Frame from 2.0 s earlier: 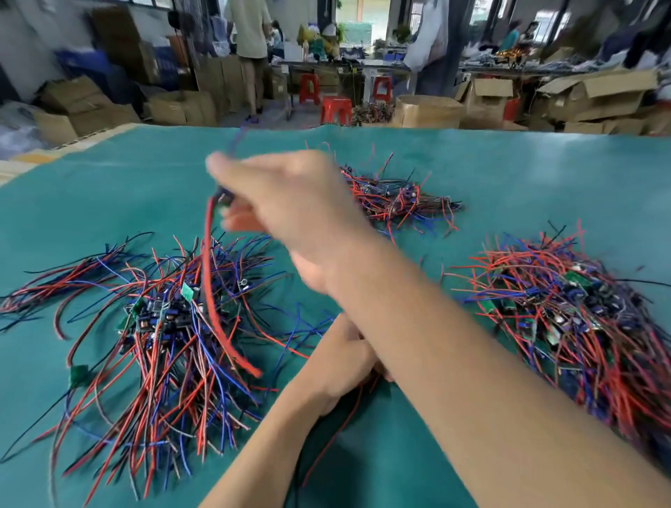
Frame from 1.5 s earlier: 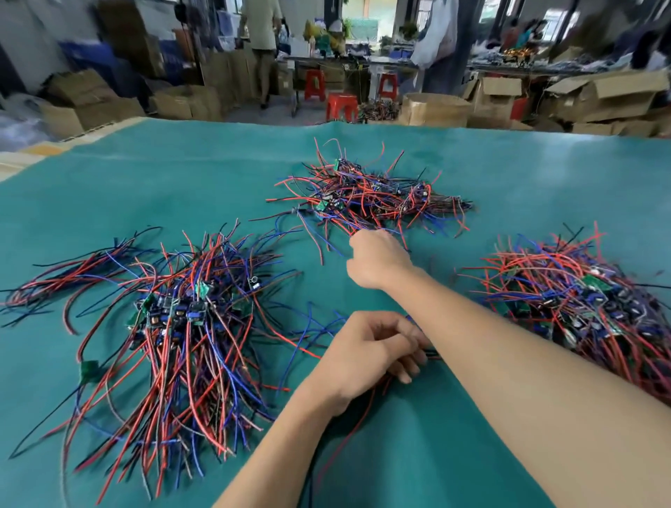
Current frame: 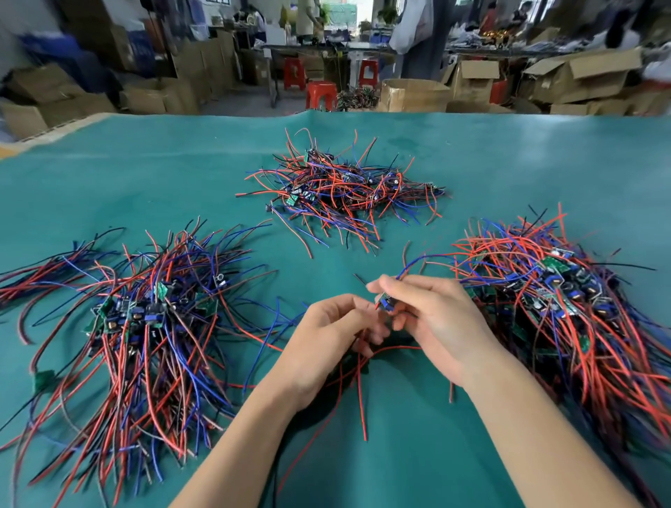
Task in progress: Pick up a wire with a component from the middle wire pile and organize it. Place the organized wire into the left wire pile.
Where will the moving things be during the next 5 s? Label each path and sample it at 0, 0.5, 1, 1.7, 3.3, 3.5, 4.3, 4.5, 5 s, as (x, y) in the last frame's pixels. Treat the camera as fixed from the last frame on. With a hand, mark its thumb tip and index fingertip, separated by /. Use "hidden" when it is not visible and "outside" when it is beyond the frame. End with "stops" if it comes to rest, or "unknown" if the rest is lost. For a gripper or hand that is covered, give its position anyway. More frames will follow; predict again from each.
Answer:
small circuit board with colored wires: (386, 303) (385, 306) (385, 316) (384, 305) (106, 236) hidden hidden hidden hidden
small circuit board with colored wires: hidden hidden hidden hidden hidden hidden (334, 274) (351, 282) (355, 289)
left hand: (378, 315)/(384, 322) (382, 309)/(382, 337) (389, 315)/(383, 345) (385, 308)/(388, 332) unknown
right hand: (384, 285)/(368, 294) (375, 288)/(369, 299) (439, 255)/(437, 265) (501, 249)/(463, 253) (99, 178)/(165, 227) (255, 231)/(260, 229) (398, 293)/(389, 296) (397, 340)/(379, 332) (372, 310)/(374, 296)

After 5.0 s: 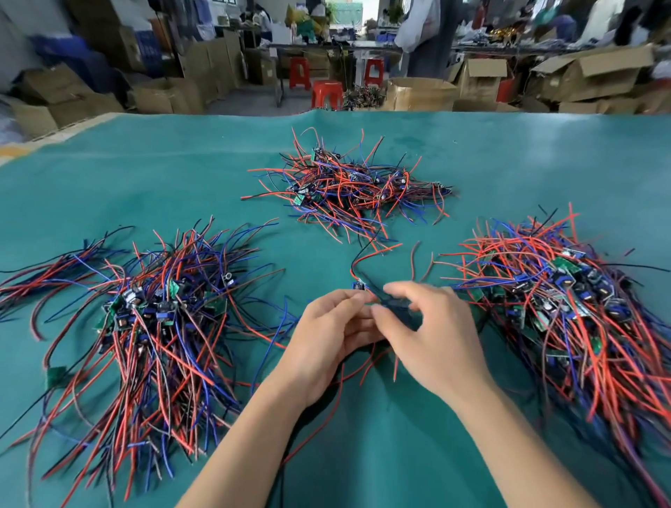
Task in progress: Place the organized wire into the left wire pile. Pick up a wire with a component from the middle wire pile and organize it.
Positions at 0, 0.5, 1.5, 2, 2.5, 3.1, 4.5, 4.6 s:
small circuit board with colored wires: (361, 288) (367, 270) (389, 307) (393, 314) (401, 318) (383, 297) (147, 209) hidden
left hand: (363, 299)/(378, 299) (362, 283)/(374, 288) (397, 310)/(406, 334) (402, 318)/(408, 343) (407, 325)/(414, 350) (384, 311)/(389, 333) (381, 353)/(406, 352) (386, 346)/(409, 362)
right hand: (378, 309)/(380, 295) (409, 285)/(397, 280) (386, 294)/(383, 304) (437, 265)/(435, 274) (497, 255)/(483, 273) (374, 311)/(370, 304) (127, 178)/(175, 215) (183, 223)/(217, 236)

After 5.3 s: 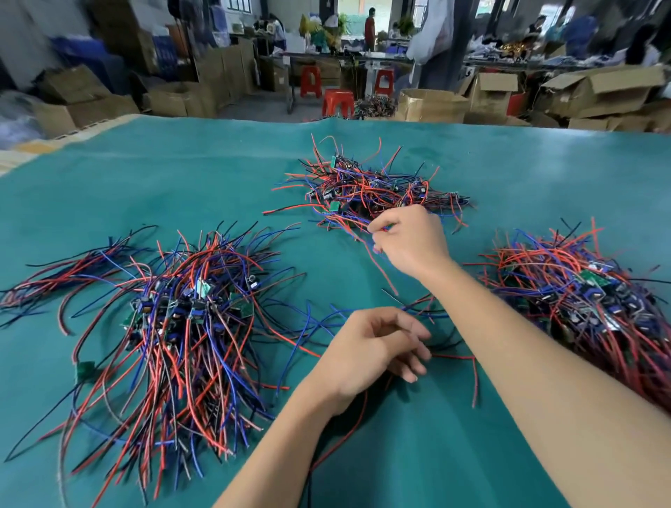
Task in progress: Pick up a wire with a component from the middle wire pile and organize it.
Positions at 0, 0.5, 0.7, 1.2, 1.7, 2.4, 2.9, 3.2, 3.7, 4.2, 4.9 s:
small circuit board with colored wires: (356, 233) (347, 273) (366, 281) (413, 318) (414, 310) (426, 337) (402, 297) (428, 278) (490, 241) (264, 128) hidden
left hand: (411, 342)/(425, 339) (380, 291)/(391, 295) (379, 296)/(394, 304) (440, 342)/(434, 368) (422, 309)/(418, 339) (441, 340)/(413, 358) (401, 318)/(413, 329) (415, 323)/(423, 334) (430, 351)/(443, 359) (406, 353)/(425, 359) (417, 345)/(427, 349)
right hand: (382, 237)/(369, 235) (409, 333)/(405, 332) (418, 376)/(418, 370) (397, 302)/(406, 311) (409, 303)/(406, 305) (494, 265)/(496, 281) (392, 308)/(400, 316) (416, 284)/(426, 297) (477, 242)/(478, 255) (245, 130)/(261, 175) (365, 254)/(355, 245)

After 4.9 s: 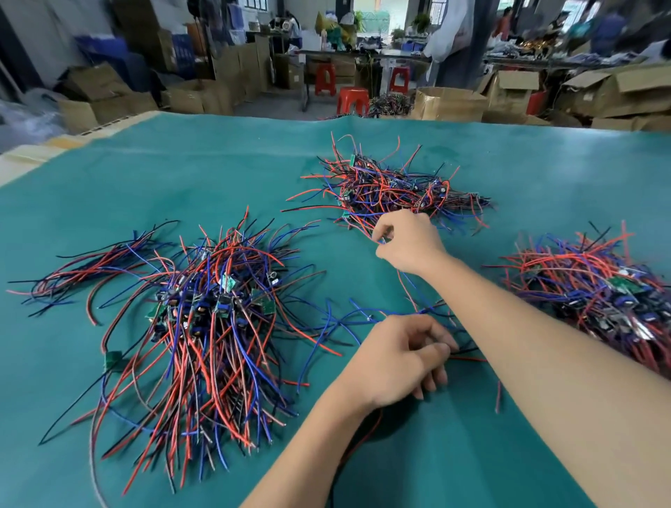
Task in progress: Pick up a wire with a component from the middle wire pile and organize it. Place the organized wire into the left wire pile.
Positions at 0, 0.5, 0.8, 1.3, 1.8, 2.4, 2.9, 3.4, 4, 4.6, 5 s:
small circuit board with colored wires: (384, 240) (502, 261) (539, 230) (429, 298) (445, 322) (427, 301) (425, 287) (475, 272) (308, 167) hidden hidden
left hand: (439, 346)/(450, 350) (428, 323)/(437, 325) (426, 302)/(446, 315) (422, 295)/(436, 334) (449, 319)/(441, 354) (432, 299)/(440, 330) (423, 301)/(443, 336) (457, 329)/(471, 368) (432, 349)/(448, 355) (438, 328)/(448, 334) (391, 282)/(411, 294)
right hand: (384, 253)/(375, 244) (496, 248)/(485, 247) (532, 223)/(523, 221) (412, 299)/(417, 308) (482, 265)/(477, 274) (474, 257)/(449, 269) (411, 295)/(415, 292) (468, 263)/(472, 272) (274, 165)/(284, 199) (378, 246)/(381, 243) (429, 327)/(440, 336)

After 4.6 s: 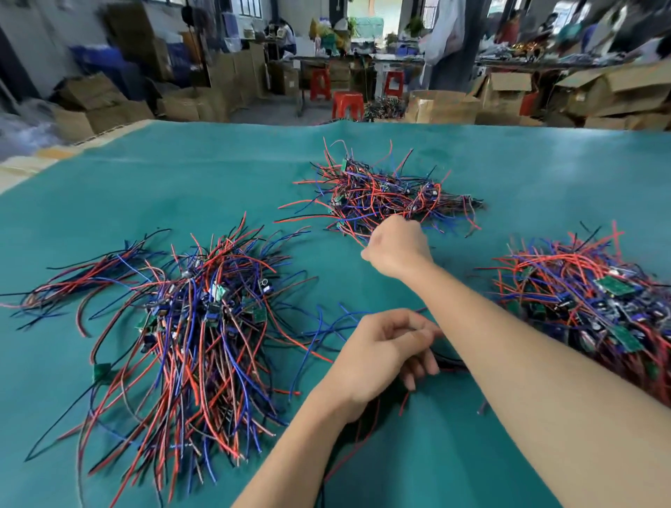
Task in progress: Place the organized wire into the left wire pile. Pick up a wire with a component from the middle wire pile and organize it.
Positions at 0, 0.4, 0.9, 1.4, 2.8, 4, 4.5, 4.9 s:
small circuit board with colored wires: hidden (386, 284) (408, 297) (431, 317) (437, 336) (479, 273) (425, 166) hidden
small circuit board with colored wires: hidden hidden (378, 258) (378, 258) (378, 258) (378, 258) (378, 258) (408, 242)
left hand: (428, 333)/(438, 339) (380, 288)/(402, 299) (404, 316)/(407, 327) (448, 329)/(446, 354) (438, 332)/(435, 363) (442, 344)/(456, 359) (441, 373)/(454, 382) (431, 370)/(444, 388)
right hand: (370, 251)/(373, 248) (418, 333)/(429, 342) (425, 313)/(423, 325) (422, 303)/(425, 326) (509, 271)/(505, 273) (469, 278)/(467, 280) (411, 176)/(413, 188) (326, 236)/(337, 227)

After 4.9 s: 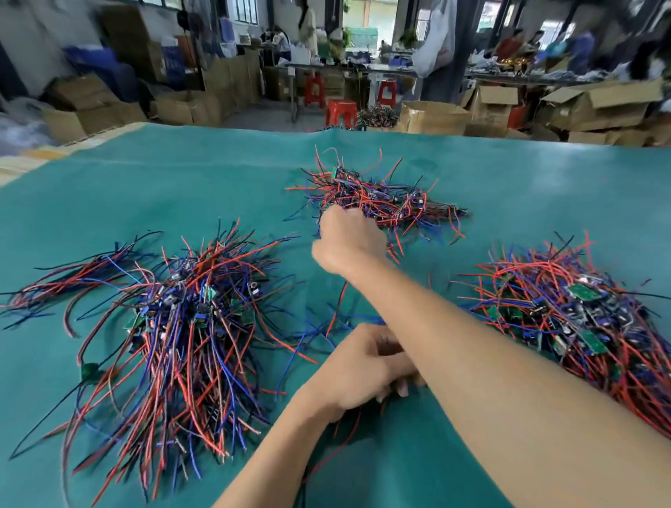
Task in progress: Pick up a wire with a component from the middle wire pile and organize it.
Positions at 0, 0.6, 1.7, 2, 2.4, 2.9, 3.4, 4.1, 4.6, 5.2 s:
small circuit board with colored wires: (391, 248) (448, 216) (415, 330) (421, 337) (425, 345) (402, 313) (413, 305) (483, 258) (186, 226) hidden
left hand: (411, 371)/(423, 387) (407, 350)/(423, 357) (413, 332)/(420, 350) (421, 339)/(426, 358) (425, 350)/(430, 370) (394, 330)/(411, 335) (405, 324)/(416, 340) (426, 349)/(437, 366) (403, 366)/(417, 395) (411, 354)/(424, 356)
right hand: (314, 241)/(325, 232) (448, 220)/(445, 208) (417, 300)/(422, 308) (452, 286)/(455, 287) (500, 274)/(497, 277) (396, 321)/(392, 317) (407, 317)/(405, 311) (483, 258)/(485, 251) (192, 176)/(224, 226) (372, 250)/(378, 257)

